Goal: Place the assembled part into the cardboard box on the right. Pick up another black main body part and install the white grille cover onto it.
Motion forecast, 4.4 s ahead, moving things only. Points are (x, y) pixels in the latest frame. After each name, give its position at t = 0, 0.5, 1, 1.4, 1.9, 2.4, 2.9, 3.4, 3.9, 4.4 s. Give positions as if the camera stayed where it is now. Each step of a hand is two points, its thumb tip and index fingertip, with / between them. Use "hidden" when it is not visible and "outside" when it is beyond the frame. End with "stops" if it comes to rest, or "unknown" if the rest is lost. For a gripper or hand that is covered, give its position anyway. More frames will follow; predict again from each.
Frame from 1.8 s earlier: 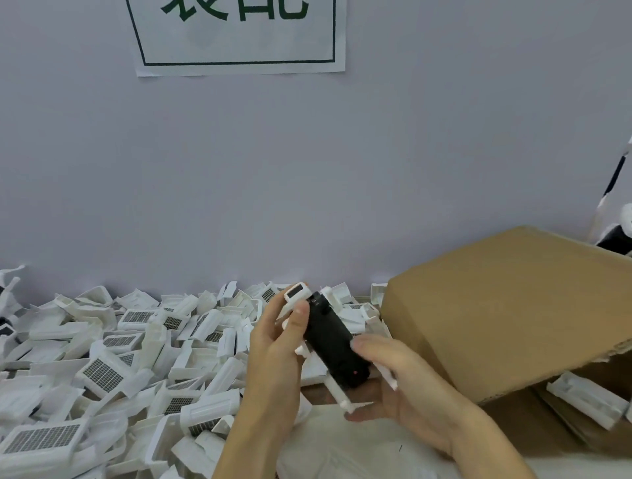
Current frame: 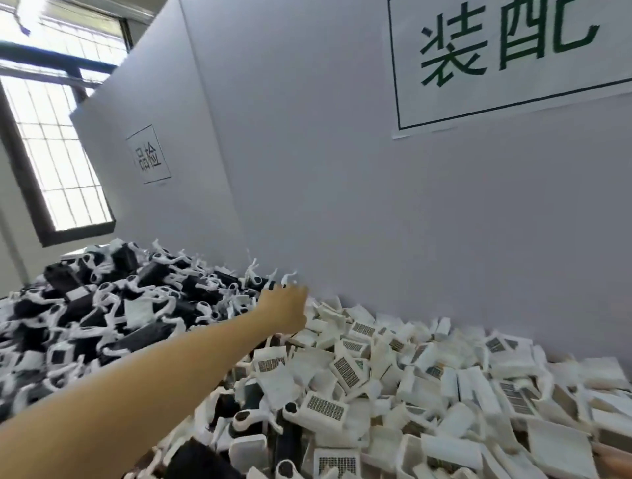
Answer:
black robot dog body with white legs: hidden hidden hidden outside (631, 403) (612, 424) (613, 420) outside outside outside

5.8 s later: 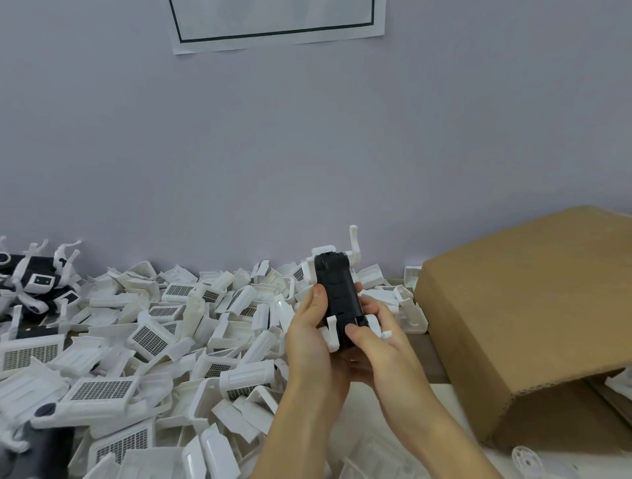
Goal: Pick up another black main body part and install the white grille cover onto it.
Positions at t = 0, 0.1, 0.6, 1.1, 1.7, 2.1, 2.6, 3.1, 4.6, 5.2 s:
black robot dog body with white legs: (339, 296) (339, 297) (341, 296) (340, 296) (341, 297) (340, 297) (344, 296) (313, 302) (361, 304) (369, 308)
left hand: (324, 284)/(354, 283) (325, 285)/(353, 283) (327, 284)/(355, 283) (330, 286)/(355, 280) (332, 287)/(355, 282) (327, 286)/(354, 283) (335, 286)/(354, 283) (299, 287)/(323, 280) (377, 302)/(376, 286) (359, 307)/(380, 283)
right hand: (344, 328)/(337, 306) (346, 332)/(337, 306) (349, 345)/(335, 306) (346, 336)/(336, 301) (346, 336)/(335, 305) (350, 346)/(334, 307) (348, 336)/(340, 303) (369, 335)/(353, 298) (386, 307)/(396, 285) (372, 312)/(378, 314)

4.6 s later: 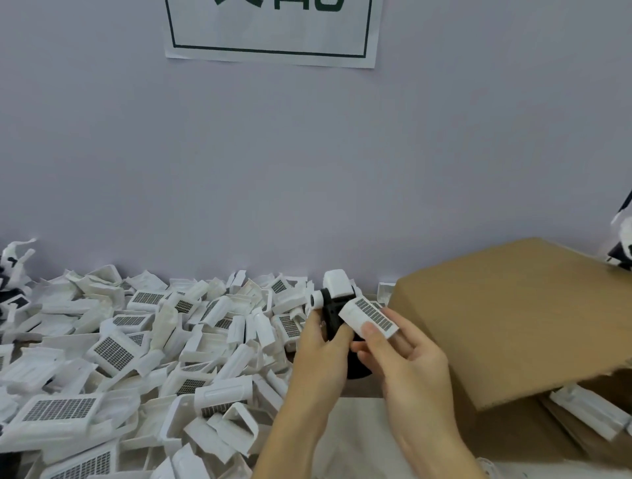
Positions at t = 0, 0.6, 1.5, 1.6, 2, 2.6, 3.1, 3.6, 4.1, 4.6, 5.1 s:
black robot dog body with white legs: (341, 321) (349, 325) (356, 332) (367, 337) (362, 337) (364, 336) (372, 329) (361, 322) (374, 321) (356, 318) (369, 310)
white grille cover: (368, 318) (365, 327) (358, 331) (370, 339) (362, 336) (364, 334) (372, 327) (362, 318) (374, 316) (357, 312) (370, 305)
left hand: (356, 319)/(356, 304) (339, 323)/(361, 301) (354, 309)/(371, 308) (365, 317)/(379, 317) (351, 301)/(382, 315) (353, 299)/(382, 324) (362, 306)/(368, 320) (354, 312)/(374, 310) (368, 330)/(379, 310) (363, 330)/(358, 307) (346, 302)/(368, 305)
right hand: (365, 325)/(375, 304) (352, 330)/(358, 332) (367, 311)/(346, 329) (373, 306)/(346, 329) (371, 308)/(345, 322) (368, 305)/(351, 322) (381, 301)/(357, 315) (366, 308)/(351, 322) (384, 305)/(357, 313) (368, 316)/(358, 311) (345, 335)/(368, 303)

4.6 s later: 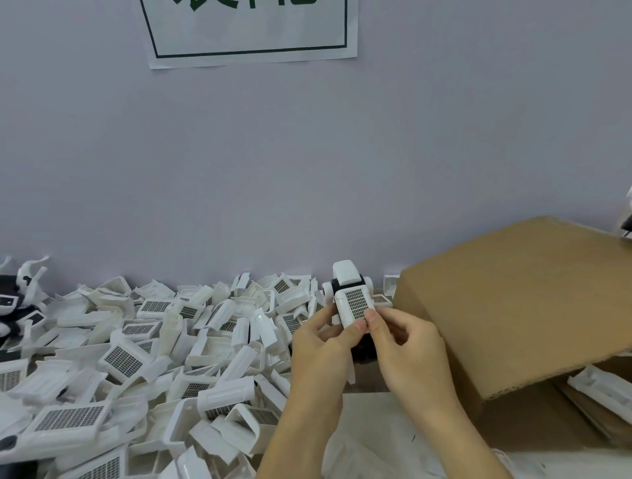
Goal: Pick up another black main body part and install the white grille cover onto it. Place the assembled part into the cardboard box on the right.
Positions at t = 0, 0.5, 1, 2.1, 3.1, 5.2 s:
black robot dog body with white legs: (355, 312) (367, 303) (384, 308) (342, 311) (335, 318) hidden
white grille cover: (357, 306) (368, 298) (395, 290) (336, 315) (343, 313) hidden
left hand: (363, 324)/(358, 301) (343, 297)/(366, 298) (311, 287)/(313, 275) (325, 290)/(347, 298) (321, 277)/(319, 286) unknown
right hand: (368, 309)/(356, 305) (344, 330)/(365, 296) (402, 304)/(374, 312) (337, 346)/(337, 303) (335, 344)/(336, 310) unknown

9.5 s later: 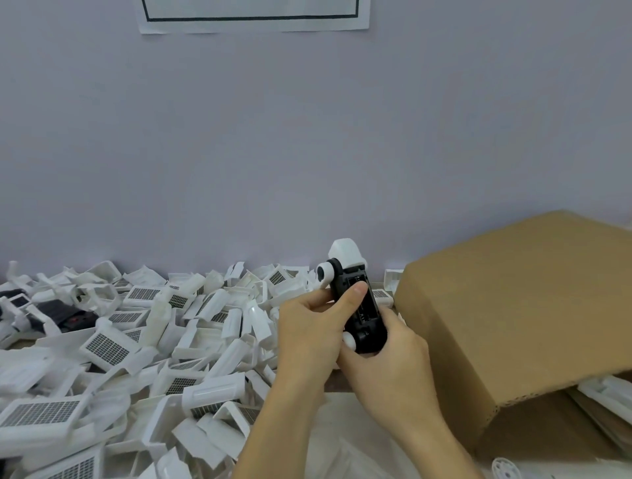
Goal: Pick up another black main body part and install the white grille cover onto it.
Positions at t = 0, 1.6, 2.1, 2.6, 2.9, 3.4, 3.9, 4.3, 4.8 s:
black robot dog body with white legs: hidden hidden hidden hidden (310, 298) (332, 297) stops

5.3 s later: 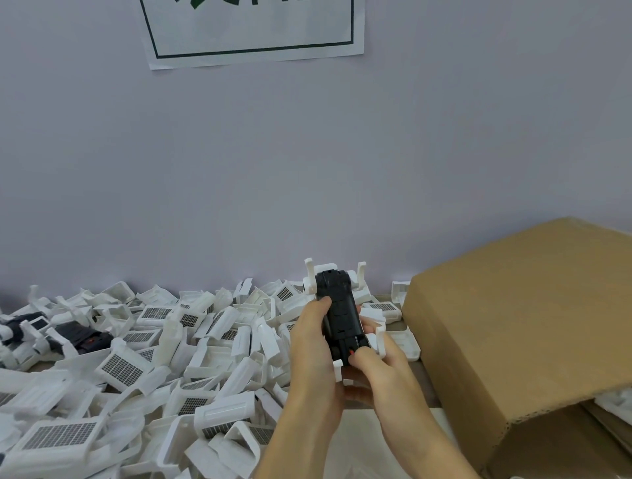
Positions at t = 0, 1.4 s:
left hand: (334, 299)/(364, 310) (327, 299)/(333, 296)
right hand: (347, 353)/(333, 319) (354, 341)/(353, 304)

